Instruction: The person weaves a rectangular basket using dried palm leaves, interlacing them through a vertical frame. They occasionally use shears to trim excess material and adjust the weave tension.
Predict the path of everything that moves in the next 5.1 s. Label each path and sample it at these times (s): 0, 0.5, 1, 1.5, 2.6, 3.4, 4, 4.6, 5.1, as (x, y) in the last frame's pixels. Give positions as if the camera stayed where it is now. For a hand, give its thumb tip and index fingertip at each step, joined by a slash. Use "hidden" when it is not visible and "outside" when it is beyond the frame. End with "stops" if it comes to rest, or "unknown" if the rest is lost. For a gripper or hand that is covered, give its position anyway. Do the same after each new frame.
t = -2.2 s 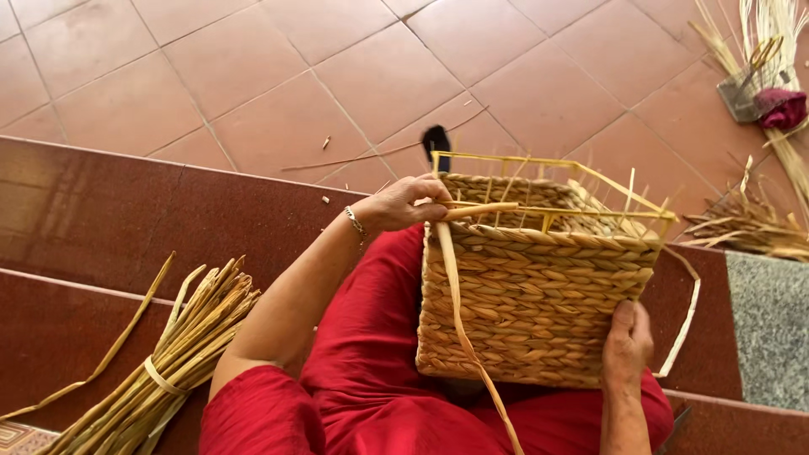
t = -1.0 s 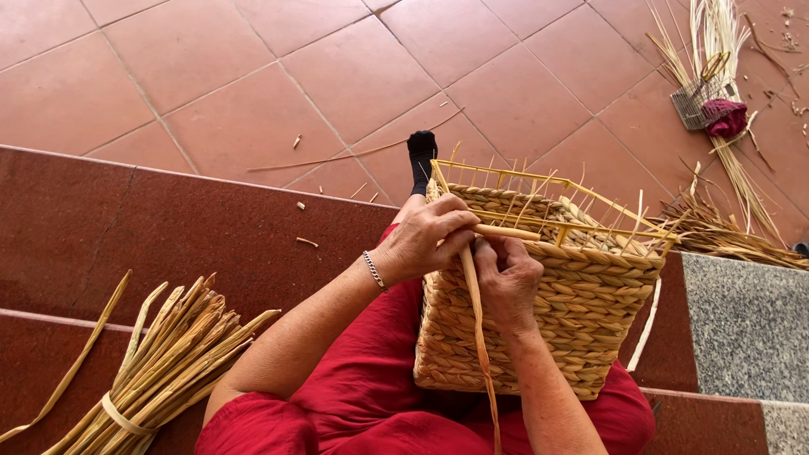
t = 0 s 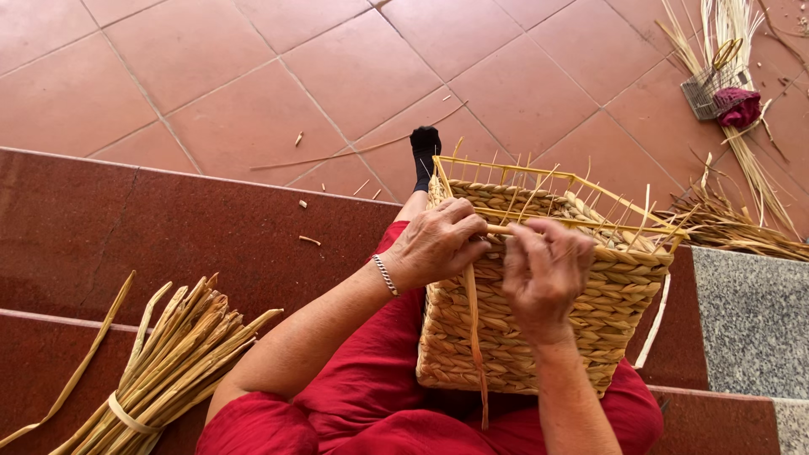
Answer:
woven rectangular basket with yellow wire frame: (538, 281) (541, 279) (522, 291) (536, 283) hidden (563, 265) (563, 265) (577, 263) (576, 264)
tan dried leaf strand: (473, 297) (470, 295) (475, 307) (488, 299) (496, 264) (496, 264) (496, 264) (516, 285) (516, 297)
greenish dried leaf strand: hidden hidden hidden hidden (132, 405) (299, 334) (770, 352) (671, 295) (674, 296)
straight golden dried leaf strand: hidden hidden hidden hidden hidden (292, 344) (417, 355) stops
left hand: (480, 243)/(478, 231) (469, 224)/(464, 216) (475, 223)/(468, 219) (490, 208)/(482, 212) (215, 292)/(216, 294) (422, 308)/(422, 290) (463, 245)/(464, 232) (507, 221)/(511, 215) (515, 204)/(520, 198)
right hand: (505, 234)/(514, 225) (491, 232)/(513, 240) (600, 259)/(619, 266) (668, 294)/(648, 283) unknown

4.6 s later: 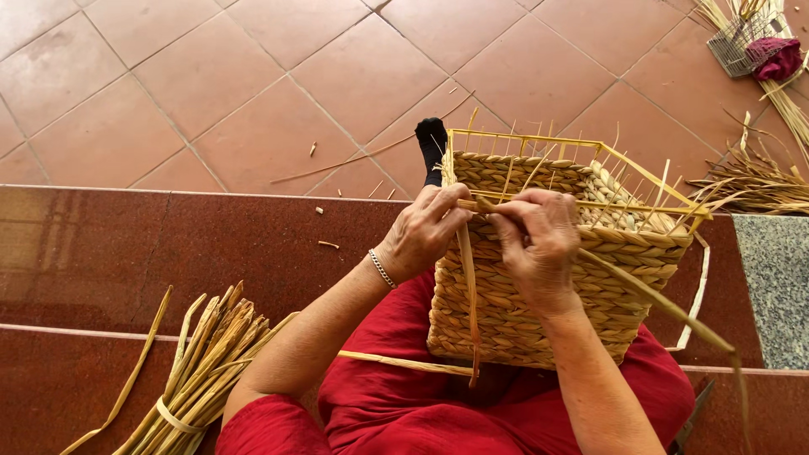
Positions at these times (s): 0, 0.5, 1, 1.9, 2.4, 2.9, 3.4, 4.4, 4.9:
tan dried leaf strand: (470, 284) (477, 296) (529, 245) (534, 259) (523, 252) (572, 247) (543, 293) (529, 315) (544, 237)
greenish dried leaf strand: (632, 283) (640, 284) (627, 302) (584, 317) (619, 318) (698, 277) (685, 243) (627, 271) (637, 286)
left hand: (461, 218)/(462, 212) (472, 199)/(475, 193) (491, 203)/(506, 192) (490, 220)/(500, 211) (499, 196)/(496, 174) (498, 217)/(517, 197) (520, 232)/(516, 211) (520, 208)/(520, 187) (517, 199)/(520, 185)
right hand: (494, 213)/(503, 206) (483, 221)/(489, 210) (543, 238)/(549, 229) (547, 209)/(564, 213) (536, 227)/(553, 231) (569, 234)/(580, 225) (567, 214)/(572, 208) (529, 233)/(536, 226) (554, 253)/(562, 247)

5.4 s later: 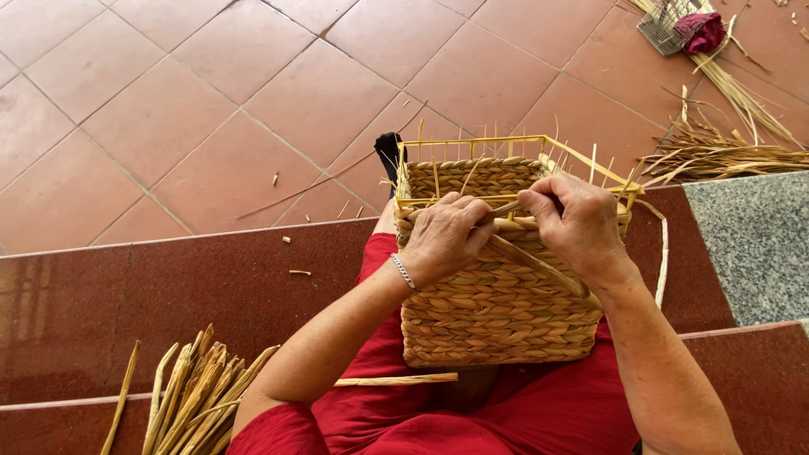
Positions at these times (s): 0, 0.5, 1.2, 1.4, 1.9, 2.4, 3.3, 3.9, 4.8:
woven rectangular basket with yellow wire frame: (508, 253) (510, 252) (502, 243) (500, 241) (495, 235) (495, 235) (494, 250) stops
greenish dried leaf strand: (544, 265) (535, 256) (515, 237) (515, 237) (515, 237) (515, 237) (512, 241) (552, 268) (563, 256)
straight golden dried leaf strand: (382, 380) (382, 380) (382, 380) (307, 356) (330, 331) (397, 305) (628, 255) (587, 233) (560, 238)
left hand: (493, 230)/(488, 217) (473, 213)/(473, 213) (305, 329)/(298, 316) (313, 358)/(309, 349) (329, 338)/(329, 329) (376, 307)/(377, 296) (463, 223)/(461, 194) (466, 246)/(460, 244) (470, 206)/(489, 174)
right hand: (524, 195)/(533, 196) (502, 212)/(531, 221) unknown

